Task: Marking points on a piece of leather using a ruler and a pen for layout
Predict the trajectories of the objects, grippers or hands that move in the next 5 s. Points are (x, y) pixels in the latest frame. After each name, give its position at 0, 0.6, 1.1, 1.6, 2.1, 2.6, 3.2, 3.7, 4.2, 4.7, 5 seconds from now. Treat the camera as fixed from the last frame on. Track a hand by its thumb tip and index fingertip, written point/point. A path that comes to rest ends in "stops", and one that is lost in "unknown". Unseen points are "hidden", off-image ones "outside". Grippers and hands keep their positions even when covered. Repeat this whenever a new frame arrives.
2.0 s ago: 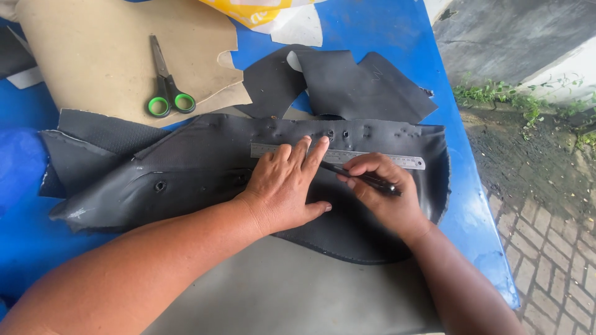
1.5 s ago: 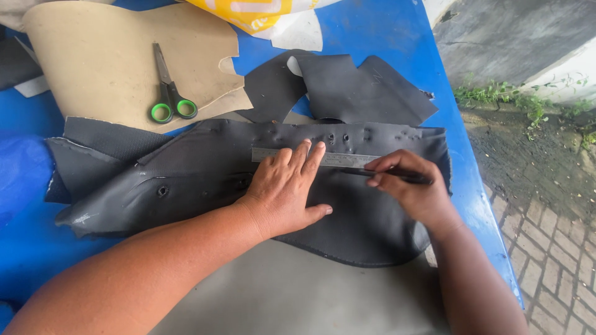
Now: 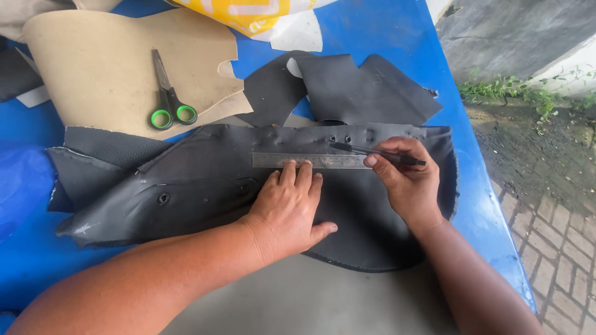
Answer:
black pen: (378, 154) (402, 150) (472, 145) (457, 153) (383, 170) (386, 168) (472, 150) (403, 152) (345, 160) (428, 146) (462, 147)
left hand: (332, 228)/(316, 177) (329, 224)/(314, 176) (333, 216)/(311, 171) (333, 216)/(310, 169) (328, 219)/(322, 158) (327, 220)/(321, 154) (331, 219)/(321, 155) (327, 219)/(314, 170) (337, 233)/(320, 179) (336, 224)/(316, 178) (335, 224)/(316, 179)
right hand: (369, 157)/(385, 148) (393, 148)/(400, 146) (471, 145)/(470, 140) (451, 152)/(453, 150) (371, 171)/(379, 166) (376, 167)/(383, 161) (468, 149)/(467, 148) (390, 156)/(402, 145) (342, 163)/(343, 153) (428, 139)/(427, 140) (464, 143)/(458, 142)

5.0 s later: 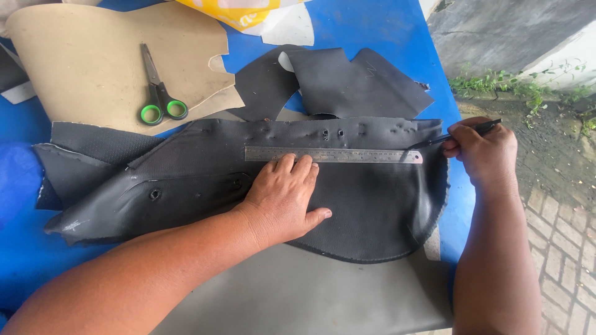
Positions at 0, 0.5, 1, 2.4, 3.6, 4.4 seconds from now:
black pen: (453, 136) (458, 141) (426, 144) (446, 149) (338, 169) (365, 168)
left hand: (330, 215)/(311, 170) (330, 213)/(308, 170) (329, 213)/(315, 172) (274, 111)/(301, 141) (276, 142)/(287, 133) (273, 154)/(284, 147)
right hand: (456, 132)/(450, 131) (465, 136)/(452, 150) (422, 141)/(421, 140) (449, 150)/(441, 147) (338, 177)/(337, 164) (365, 180)/(360, 167)

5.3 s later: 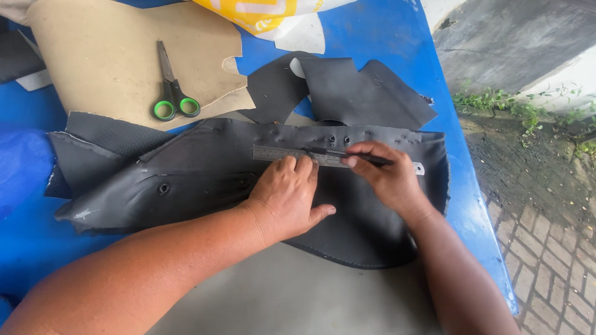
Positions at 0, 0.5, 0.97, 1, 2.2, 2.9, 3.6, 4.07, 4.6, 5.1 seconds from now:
black pen: (349, 155) (438, 153) (463, 161) (463, 161) (347, 181) (421, 155) (437, 155) (469, 159) (382, 173) (458, 168)
left hand: (328, 212)/(309, 166) (331, 203)/(311, 160) (328, 200)/(311, 159) (328, 200)/(312, 159) (293, 161)/(306, 136) (322, 191)/(308, 164) (325, 194)/(312, 159) (324, 195)/(312, 159) (322, 202)/(313, 167) (326, 206)/(312, 169)
right hand: (347, 157)/(348, 149) (443, 155)/(438, 149) (461, 164)/(456, 161) (460, 165)/(456, 161) (345, 187)/(344, 175) (417, 154)/(420, 150) (443, 155)/(435, 151) (471, 157)/(462, 155) (377, 176)/(378, 166) (457, 174)/(454, 165)

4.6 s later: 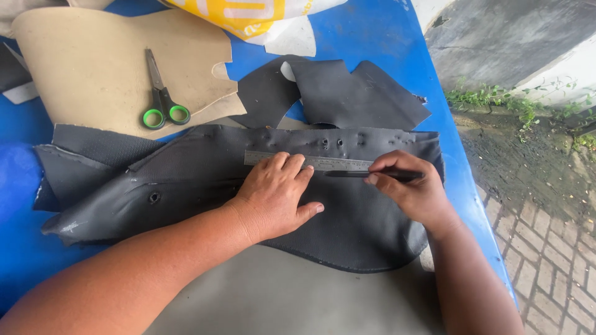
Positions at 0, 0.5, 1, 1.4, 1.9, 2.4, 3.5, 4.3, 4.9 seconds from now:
black pen: (375, 175) (453, 167) (473, 157) (325, 138) (291, 130) (347, 125) (455, 175) (286, 219) (364, 195)
left hand: (317, 206)/(307, 171) (320, 209)/(306, 172) (325, 220)/(312, 170) (327, 229)/(309, 180) (327, 228)/(308, 177) (323, 227)/(308, 179) (325, 214)/(308, 170) (306, 138)/(312, 142) (315, 160)/(305, 148)
right hand: (371, 178)/(372, 168) (452, 173)/(449, 164) (459, 158)/(461, 156) (319, 143)/(321, 133) (280, 134)/(285, 127) (327, 132)/(329, 127) (449, 175)/(449, 174) (267, 205)/(264, 206) (356, 200)/(358, 196)

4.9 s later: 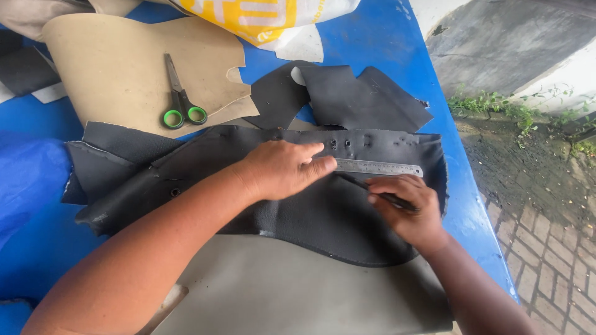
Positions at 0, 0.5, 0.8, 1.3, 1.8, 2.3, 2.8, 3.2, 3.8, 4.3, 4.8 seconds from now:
black pen: (374, 191) (445, 192) (467, 192) (402, 154) (408, 147) (454, 149) (459, 151) (457, 153) (353, 161) (397, 158) (460, 159)
left hand: (332, 156)/(319, 147) (334, 208)/(322, 167) (333, 208)/(322, 167) (331, 209)/(322, 170) (330, 208)/(320, 169) (332, 209)/(322, 165) (331, 209)/(321, 166) (332, 209)/(320, 166) (340, 224)/(321, 178) (335, 219)/(323, 174) (334, 212)/(318, 174)
right hand: (367, 196)/(369, 192) (440, 193)/(443, 186) (458, 189)/(463, 185) (390, 153)/(399, 150) (401, 143)/(405, 143) (451, 145)/(451, 144) (461, 149)/(455, 148) (456, 153)/(452, 157) (347, 165)/(349, 153) (395, 158)/(392, 153) (462, 161)/(456, 161)

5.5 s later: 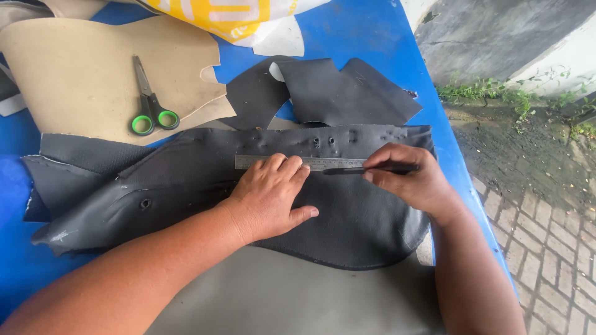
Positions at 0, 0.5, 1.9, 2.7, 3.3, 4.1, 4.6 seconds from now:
black pen: (371, 170) (423, 165) (287, 139) (402, 141) (450, 150) (372, 169) (365, 171)
left hand: (313, 211)/(304, 172) (317, 215)/(302, 171) (320, 225)/(301, 175) (318, 219)/(302, 173) (321, 216)/(302, 169) (318, 212)/(302, 170) (316, 214)/(300, 172)
right hand: (367, 180)/(366, 168) (418, 172)/(417, 165) (278, 143)/(277, 134) (397, 141)/(395, 136) (447, 155)/(441, 151) (364, 171)/(362, 160) (359, 173)/(359, 168)

